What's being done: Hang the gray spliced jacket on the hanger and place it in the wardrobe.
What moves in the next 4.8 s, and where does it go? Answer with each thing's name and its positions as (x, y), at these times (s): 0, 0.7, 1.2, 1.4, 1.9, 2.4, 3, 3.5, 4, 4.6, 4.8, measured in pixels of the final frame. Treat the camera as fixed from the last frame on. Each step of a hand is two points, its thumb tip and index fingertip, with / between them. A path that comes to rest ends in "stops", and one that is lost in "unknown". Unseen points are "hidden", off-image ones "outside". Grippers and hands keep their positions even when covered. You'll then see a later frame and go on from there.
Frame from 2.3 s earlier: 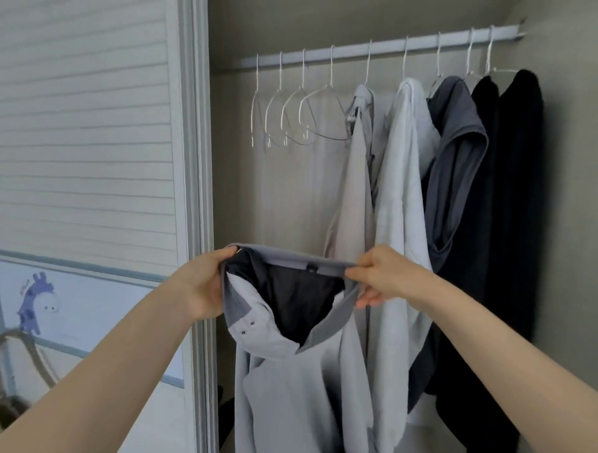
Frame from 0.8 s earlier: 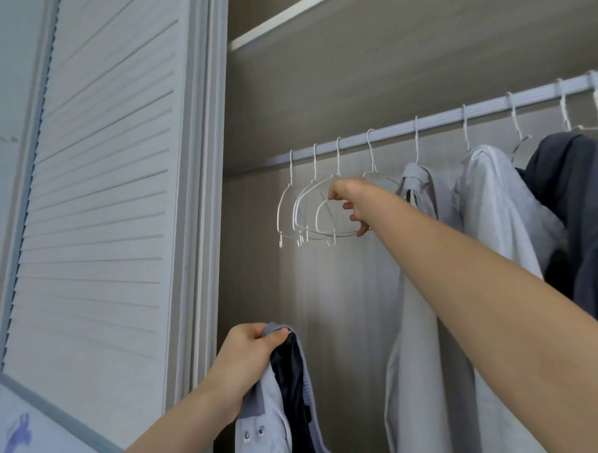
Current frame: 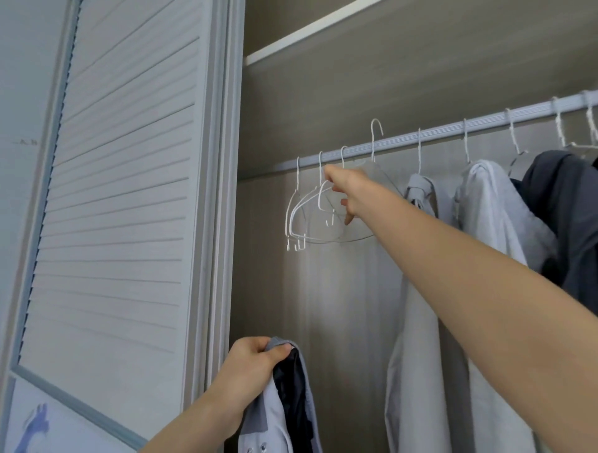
gray spliced jacket: (278, 411) outside outside outside outside outside outside outside outside outside outside
white wire hanger: (369, 191) (446, 318) (556, 274) (531, 217) outside hidden outside outside outside outside outside
left hand: (288, 347)/(297, 362) (301, 384)/(297, 391) (312, 396)/(308, 415) (308, 397)/(311, 412) (292, 387)/(285, 388) (310, 394)/(302, 404) (366, 389)/(359, 401) (466, 377)/(410, 378) (397, 313)/(378, 358) (342, 358)/(302, 395) (357, 372)/(316, 403)
right hand: (324, 178)/(331, 182) (491, 343)/(496, 345) (555, 324)/(564, 326) (515, 295)/(514, 288) outside outside outside outside outside outside outside

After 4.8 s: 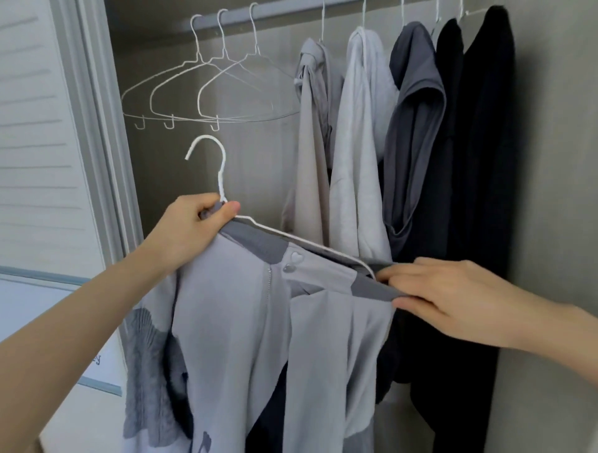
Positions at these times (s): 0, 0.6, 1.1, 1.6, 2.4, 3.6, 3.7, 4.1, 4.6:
gray spliced jacket: (266, 350) (332, 353) (304, 355) (261, 354) (229, 305) (215, 181) (222, 158) (249, 149) (249, 179)
white wire hanger: (238, 252) (328, 238) (306, 232) (240, 221) (232, 187) (237, 2) outside (270, 34) (259, 64)
left hand: (236, 202)/(203, 221) (280, 235)/(261, 249) (225, 216)/(195, 245) (217, 205)/(191, 231) (207, 191)/(178, 217) (218, 102)/(210, 56) (250, 156)/(211, 73) (235, 167)/(244, 139) (239, 197)/(247, 175)
right hand: (393, 300)/(379, 297) (394, 188)/(394, 202) (364, 244)/(394, 264) (341, 232)/(370, 254) (308, 203)/(309, 233) (233, 1)/outside outside (259, 25)/(259, 23) (255, 74)/(264, 66)

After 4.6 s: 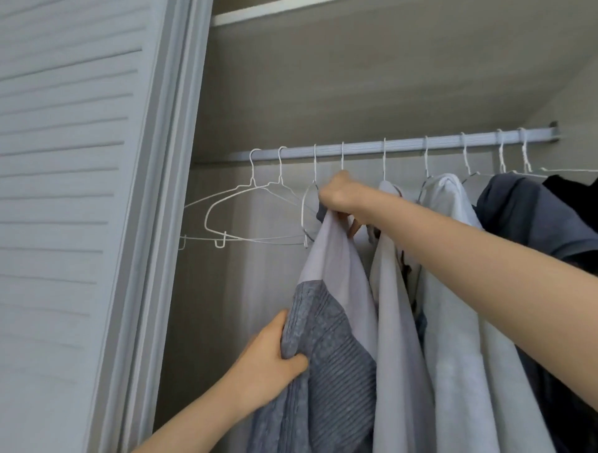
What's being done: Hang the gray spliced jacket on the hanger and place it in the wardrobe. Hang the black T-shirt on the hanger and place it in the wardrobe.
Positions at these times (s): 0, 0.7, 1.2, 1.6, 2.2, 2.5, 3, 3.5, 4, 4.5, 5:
gray spliced jacket: (329, 341) (316, 426) (333, 352) stops
white wire hanger: (342, 201) (345, 184) stops
left hand: (300, 358)/(313, 326) outside unknown
right hand: (326, 207)/(332, 200) (295, 351)/(306, 297) unknown

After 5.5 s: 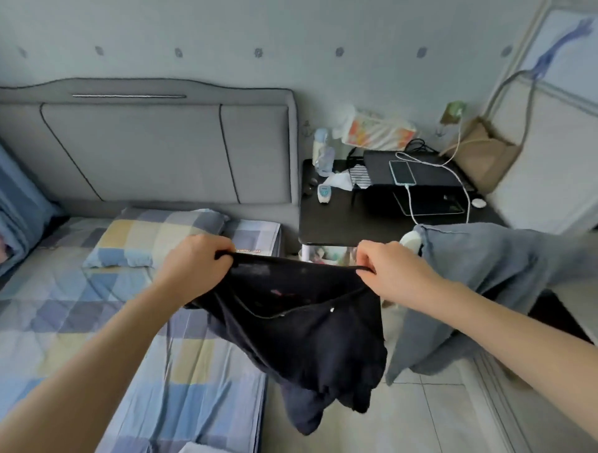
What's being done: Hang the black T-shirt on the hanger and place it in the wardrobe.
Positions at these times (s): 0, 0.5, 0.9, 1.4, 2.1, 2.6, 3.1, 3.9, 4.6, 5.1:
black T-shirt: (304, 332) (445, 321) (566, 340) outside outside outside outside outside outside outside
left hand: (223, 255)/(236, 262) (402, 234)/(415, 247) (546, 285)/(551, 292) outside outside outside outside outside outside outside
right hand: (357, 268)/(363, 268) outside outside outside outside outside outside outside unknown

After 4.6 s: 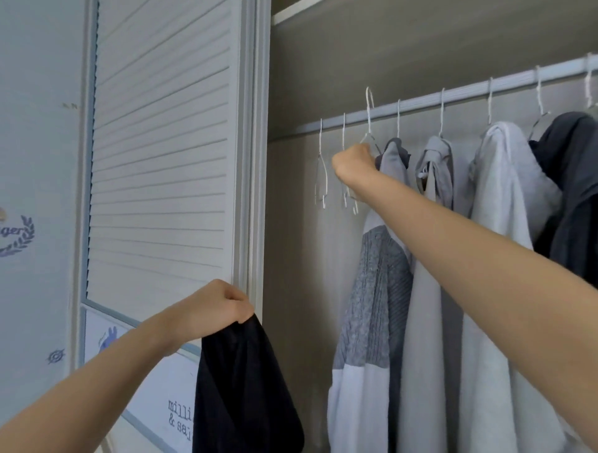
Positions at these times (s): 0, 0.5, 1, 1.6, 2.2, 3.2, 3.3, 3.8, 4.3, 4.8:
black T-shirt: (243, 397) outside outside outside hidden hidden hidden hidden hidden outside
white wire hanger: (361, 232) (353, 317) outside outside outside outside (433, 434) outside (377, 423) (423, 413)
left hand: (245, 317)/(232, 321) (204, 378)/(211, 390) (167, 365)/(172, 373) (286, 324)/(316, 323) (481, 287)/(424, 332) (403, 259)/(381, 316) (363, 244)/(346, 302) (286, 300)/(266, 329) (280, 321)/(199, 360) (300, 317)/(217, 349)

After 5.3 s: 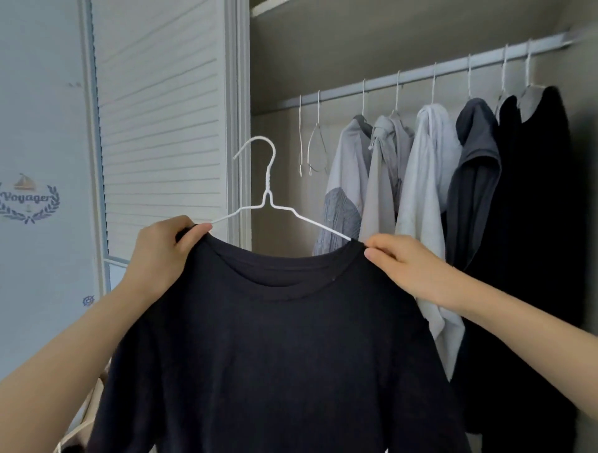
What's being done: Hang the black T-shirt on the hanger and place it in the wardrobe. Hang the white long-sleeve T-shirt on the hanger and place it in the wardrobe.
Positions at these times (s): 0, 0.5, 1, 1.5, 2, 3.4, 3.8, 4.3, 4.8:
black T-shirt: (276, 360) (341, 291) (283, 278) (266, 224) (304, 197) (286, 217) (286, 217) hidden hidden
white wire hanger: (271, 238) (327, 178) (305, 143) (301, 131) (327, 117) (299, 147) hidden hidden hidden
left hand: (205, 221)/(198, 243) (228, 259)/(233, 249) (320, 239)/(299, 180) (266, 234)/(278, 209) (290, 204)/(298, 195) (214, 345)/(219, 327) outside unknown
right hand: (364, 248)/(367, 265) (410, 139)/(391, 154) (278, 133)/(276, 135) (272, 123)/(279, 123) (303, 109)/(308, 107) (257, 311)/(254, 275) outside unknown

